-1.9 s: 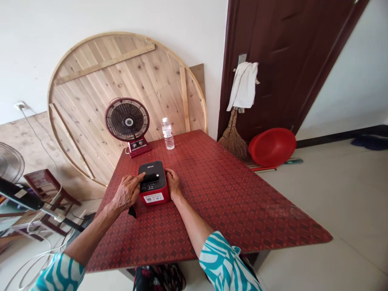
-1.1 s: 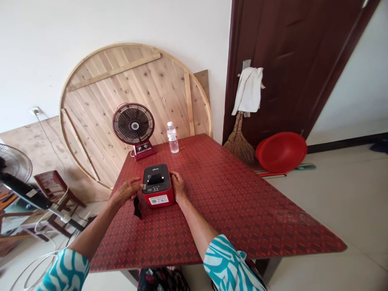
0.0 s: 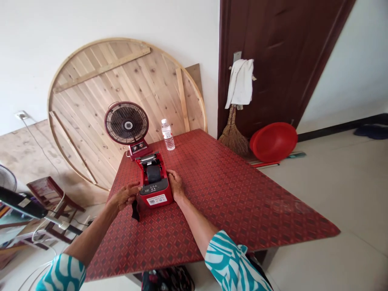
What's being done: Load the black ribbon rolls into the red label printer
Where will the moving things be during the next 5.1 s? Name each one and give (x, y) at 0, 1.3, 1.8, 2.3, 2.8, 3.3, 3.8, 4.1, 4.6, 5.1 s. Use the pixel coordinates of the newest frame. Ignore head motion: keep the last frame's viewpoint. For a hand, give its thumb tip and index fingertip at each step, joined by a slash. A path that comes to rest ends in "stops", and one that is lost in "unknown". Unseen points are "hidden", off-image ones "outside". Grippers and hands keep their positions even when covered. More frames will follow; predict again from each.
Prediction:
black ribbon roll with white core: (153, 171) hidden (134, 168) (134, 182) stops
black ribbon roll with white core: (130, 193) (130, 193) (130, 193) (130, 193) (129, 192) (150, 171) (153, 179) (153, 180) (153, 180) hidden

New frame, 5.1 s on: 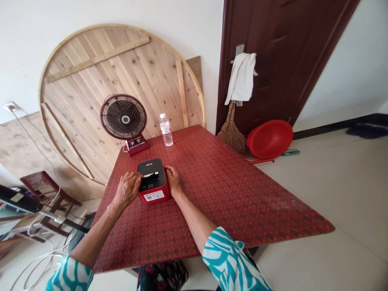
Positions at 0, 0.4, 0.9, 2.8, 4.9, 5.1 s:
black ribbon roll with white core: hidden hidden hidden (150, 175) hidden (127, 170)
left hand: (141, 178)/(145, 179) (128, 179)/(129, 174) (139, 183)/(138, 176) (155, 173)/(156, 171) unknown

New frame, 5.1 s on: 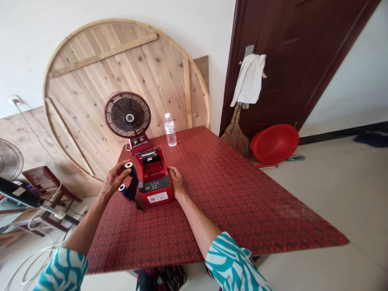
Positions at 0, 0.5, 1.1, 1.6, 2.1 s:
black ribbon roll with white core: (130, 169) (156, 169) (154, 173) stops
left hand: (133, 170)/(131, 163) (156, 174)/(159, 171) (148, 163)/(147, 159) (141, 165)/(136, 153) (136, 169)/(139, 164)

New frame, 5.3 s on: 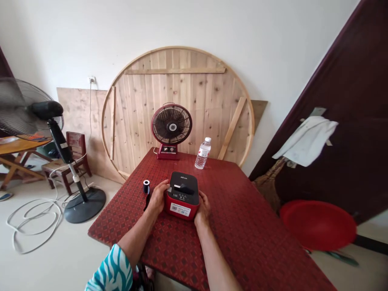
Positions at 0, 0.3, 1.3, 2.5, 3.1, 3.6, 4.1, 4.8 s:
black ribbon roll with white core: (147, 187) (147, 187) (147, 187) (147, 187) (147, 187) (148, 186) (183, 180) (180, 184)
black ribbon roll with white core: (186, 182) (186, 182) (186, 182) (187, 173) (159, 178) stops
left hand: (171, 185)/(171, 180) (171, 185)/(169, 180) (171, 184)/(170, 178) (179, 177)/(185, 172) (158, 178)/(158, 171) (150, 189)/(148, 184) (180, 183)/(186, 178) (183, 189)/(187, 190)

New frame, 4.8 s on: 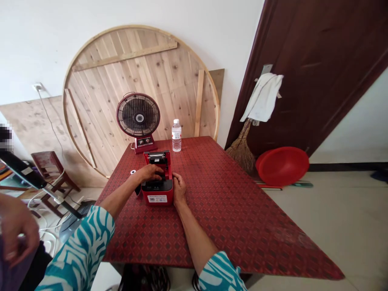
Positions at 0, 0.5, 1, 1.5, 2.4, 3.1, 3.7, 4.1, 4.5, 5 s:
left hand: (159, 179)/(164, 179) (147, 153)/(147, 149) (146, 174)/(150, 179) (147, 179)/(152, 181) (144, 181)/(151, 178) (145, 183)/(146, 177) (146, 184)/(148, 178) (146, 185)/(147, 178) (145, 184)/(146, 177) (155, 172)/(160, 172)
right hand: (175, 178)/(171, 174) (175, 178)/(172, 174) (176, 177)/(174, 173) (189, 168)/(188, 163) (167, 173)/(171, 166) (175, 179)/(173, 174) stops

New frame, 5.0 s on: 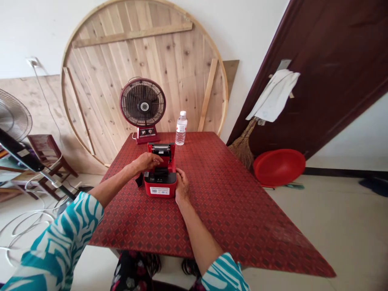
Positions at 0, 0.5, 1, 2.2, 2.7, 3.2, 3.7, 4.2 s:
black ribbon roll with white core: (161, 171) (160, 171) (155, 157) (136, 160) (163, 166) (160, 169) hidden hidden
left hand: (158, 165)/(162, 165) (164, 170)/(166, 169) (152, 162)/(158, 153) (136, 161)/(135, 158) (161, 169)/(165, 166) (165, 173)/(166, 174) (164, 185)/(166, 178) (165, 187)/(165, 180)
right hand: (177, 174)/(174, 170) (177, 174)/(174, 170) (177, 174)/(175, 170) (177, 174)/(175, 170) (177, 174)/(173, 170) (177, 174)/(174, 170) (177, 175)/(175, 171) (178, 146)/(172, 145)

